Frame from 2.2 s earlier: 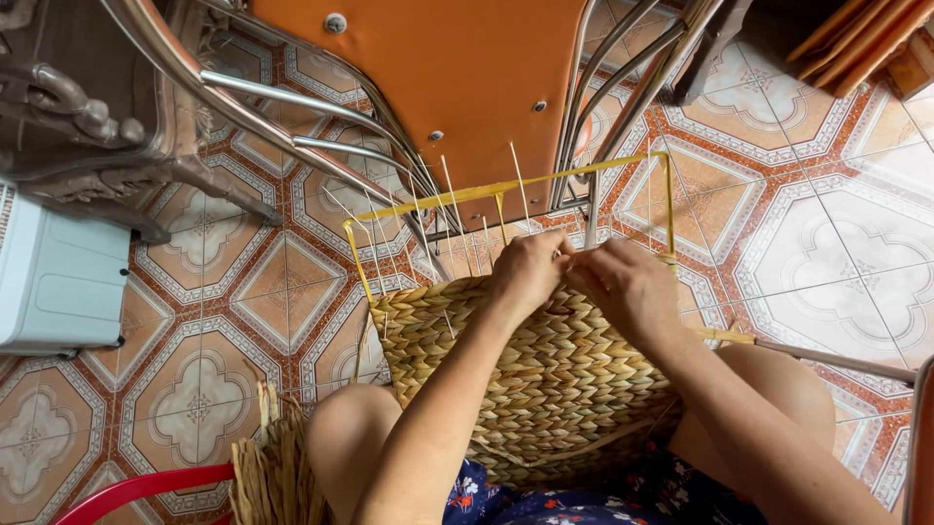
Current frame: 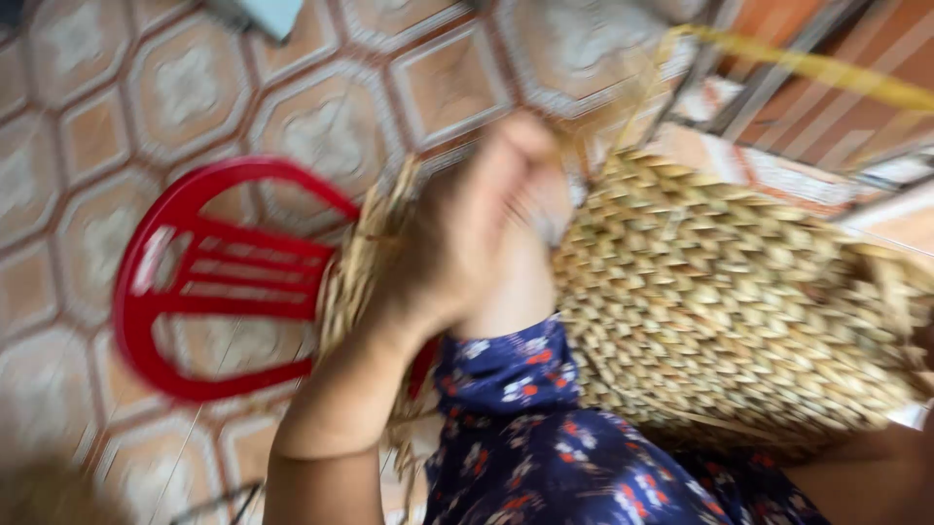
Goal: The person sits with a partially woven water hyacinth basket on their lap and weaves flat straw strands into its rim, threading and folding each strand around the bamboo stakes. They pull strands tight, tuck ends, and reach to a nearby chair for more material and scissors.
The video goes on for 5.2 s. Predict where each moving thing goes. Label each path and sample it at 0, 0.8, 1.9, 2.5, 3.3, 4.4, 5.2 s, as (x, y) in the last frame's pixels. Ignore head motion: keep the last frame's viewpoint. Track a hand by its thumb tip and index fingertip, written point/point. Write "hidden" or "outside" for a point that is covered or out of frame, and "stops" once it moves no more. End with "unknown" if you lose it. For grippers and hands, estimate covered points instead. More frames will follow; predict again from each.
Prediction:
woven water hyacinth basket on a yellow frame: hidden (746, 292) (746, 292) (724, 294) (764, 292) (757, 296) (742, 297)
flat water hyacinth strand: (576, 139) outside outside outside (899, 258) outside (911, 279)
left hand: (533, 172)/(524, 161) outside/(852, 522) outside (822, 258)/(817, 245) (823, 241)/(831, 234) (848, 223)/(853, 222) (871, 220)/(870, 219)

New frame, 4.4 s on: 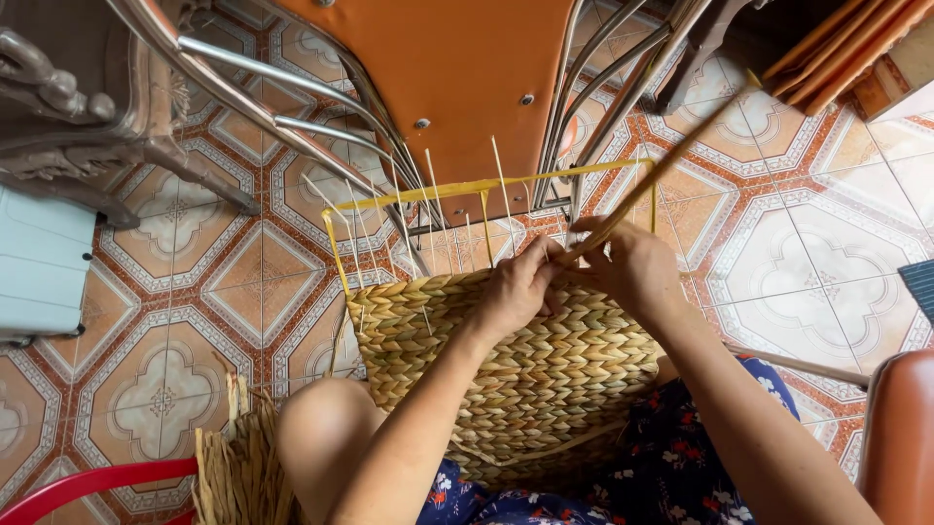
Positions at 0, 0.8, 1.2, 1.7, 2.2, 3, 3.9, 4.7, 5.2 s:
flat water hyacinth strand: (649, 178) (622, 274) (664, 266) (704, 205) (631, 240) (639, 302) (671, 187) (642, 264) (665, 261)
left hand: (558, 261)/(561, 258) (567, 253)/(572, 249) (574, 250)/(562, 239) (581, 251)/(573, 260) (580, 268)/(582, 243) (590, 249)/(597, 252) (606, 256)/(598, 260) (619, 242)/(620, 243) (619, 249)/(600, 229)
right hand: (590, 242)/(589, 232) (637, 273)/(660, 265) (615, 303)/(627, 280) (613, 266)/(616, 249) (595, 255)/(601, 247) (642, 269)/(660, 261) (631, 251)/(632, 240) (661, 257)/(680, 257) (632, 294)/(658, 257)

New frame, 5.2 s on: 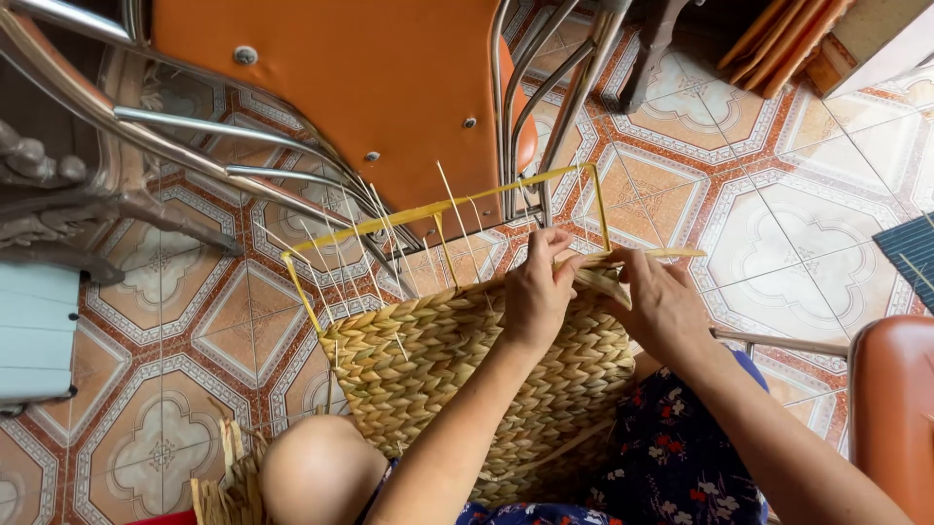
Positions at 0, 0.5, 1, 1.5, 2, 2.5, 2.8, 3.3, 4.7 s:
flat water hyacinth strand: (628, 258) (739, 242) (622, 208) (643, 299) (642, 297) (614, 258) (603, 258) (630, 286) (680, 256)
left hand: (581, 251)/(561, 234) (599, 258)/(597, 264) (577, 250)/(574, 245) (588, 248)/(593, 241) (589, 246)/(598, 246) (592, 238)/(584, 235) (601, 249)/(590, 246) (594, 241)/(596, 244) (606, 238)/(606, 233)
right hand: (601, 293)/(622, 255) (619, 258)/(619, 245) (613, 226)/(606, 220) (645, 246)/(634, 225) (622, 255)/(635, 249) (634, 270)/(642, 265) (597, 231)/(591, 218) (610, 218)/(597, 213) (612, 237)/(610, 229)

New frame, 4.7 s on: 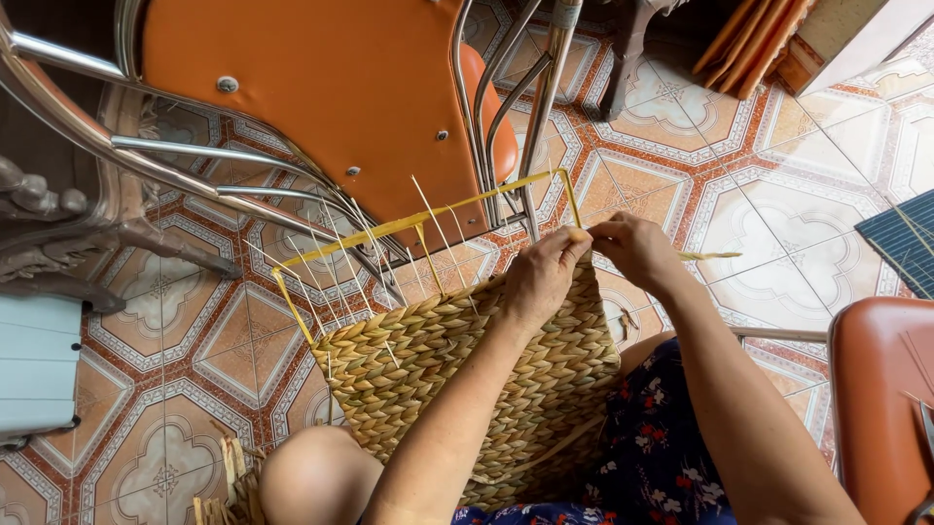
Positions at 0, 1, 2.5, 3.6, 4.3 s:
flat water hyacinth strand: (657, 257) (551, 240) (530, 373) (529, 337) (557, 321)
left hand: (584, 243)/(584, 238) (567, 254)/(551, 248) (589, 266)/(583, 262) (512, 270)/(504, 281) (314, 361)/(317, 350)
right hand: (592, 242)/(590, 235) (586, 252)/(581, 237) (575, 235)/(572, 233) (565, 231)/(568, 227) (579, 230)/(575, 226)

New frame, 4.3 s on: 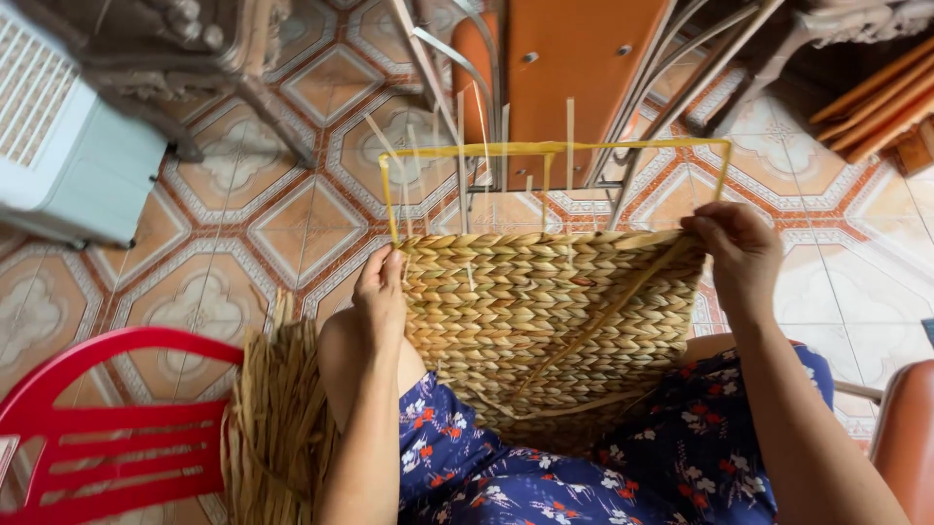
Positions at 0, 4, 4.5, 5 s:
pair of long water hyacinth strands: hidden (244, 390) (200, 397) (213, 395)
left hand: (393, 256)/(396, 249) (247, 373)/(249, 376) (218, 381)/(218, 383) (220, 388)/(233, 379)

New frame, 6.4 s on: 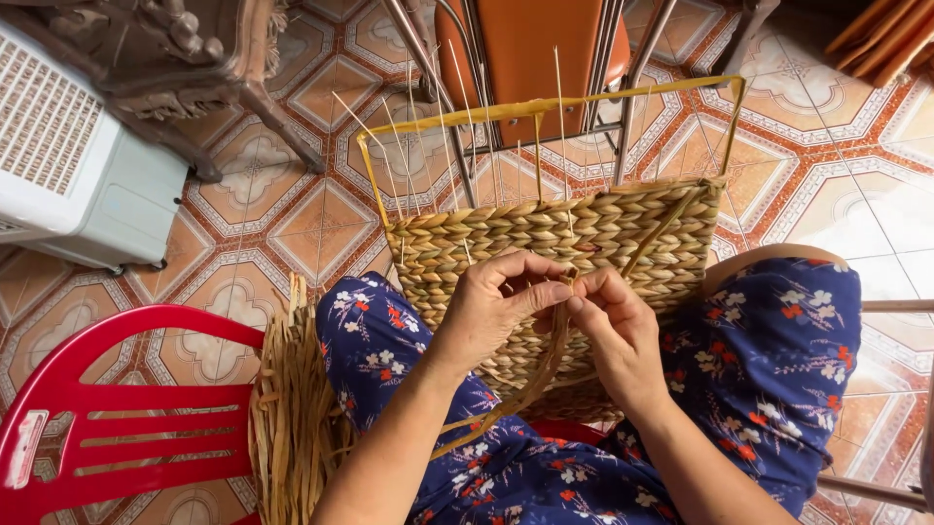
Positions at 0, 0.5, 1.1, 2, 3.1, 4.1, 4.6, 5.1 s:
woven water hyacinth basket on a yellow frame: (552, 277) (552, 277) (543, 283) (536, 287) (533, 299) (534, 276) (502, 276) (459, 294)
pair of long water hyacinth strands: (546, 365) (478, 345) (505, 287) (506, 277) (564, 141) (499, 226) (514, 275) (523, 274)
left hand: (565, 292)/(569, 273) (500, 201)/(517, 206) (699, 188)/(705, 178) (695, 194)/(687, 186) (667, 197)/(660, 214) (647, 204)/(633, 189) (373, 232)/(369, 225) (319, 219)/(318, 221)
right hand: (576, 297)/(568, 301) (593, 277)/(587, 275) (716, 183)/(723, 178) (702, 184)/(704, 179) (694, 183)/(695, 175) (682, 179)/(689, 171) (706, 176)/(709, 163) outside

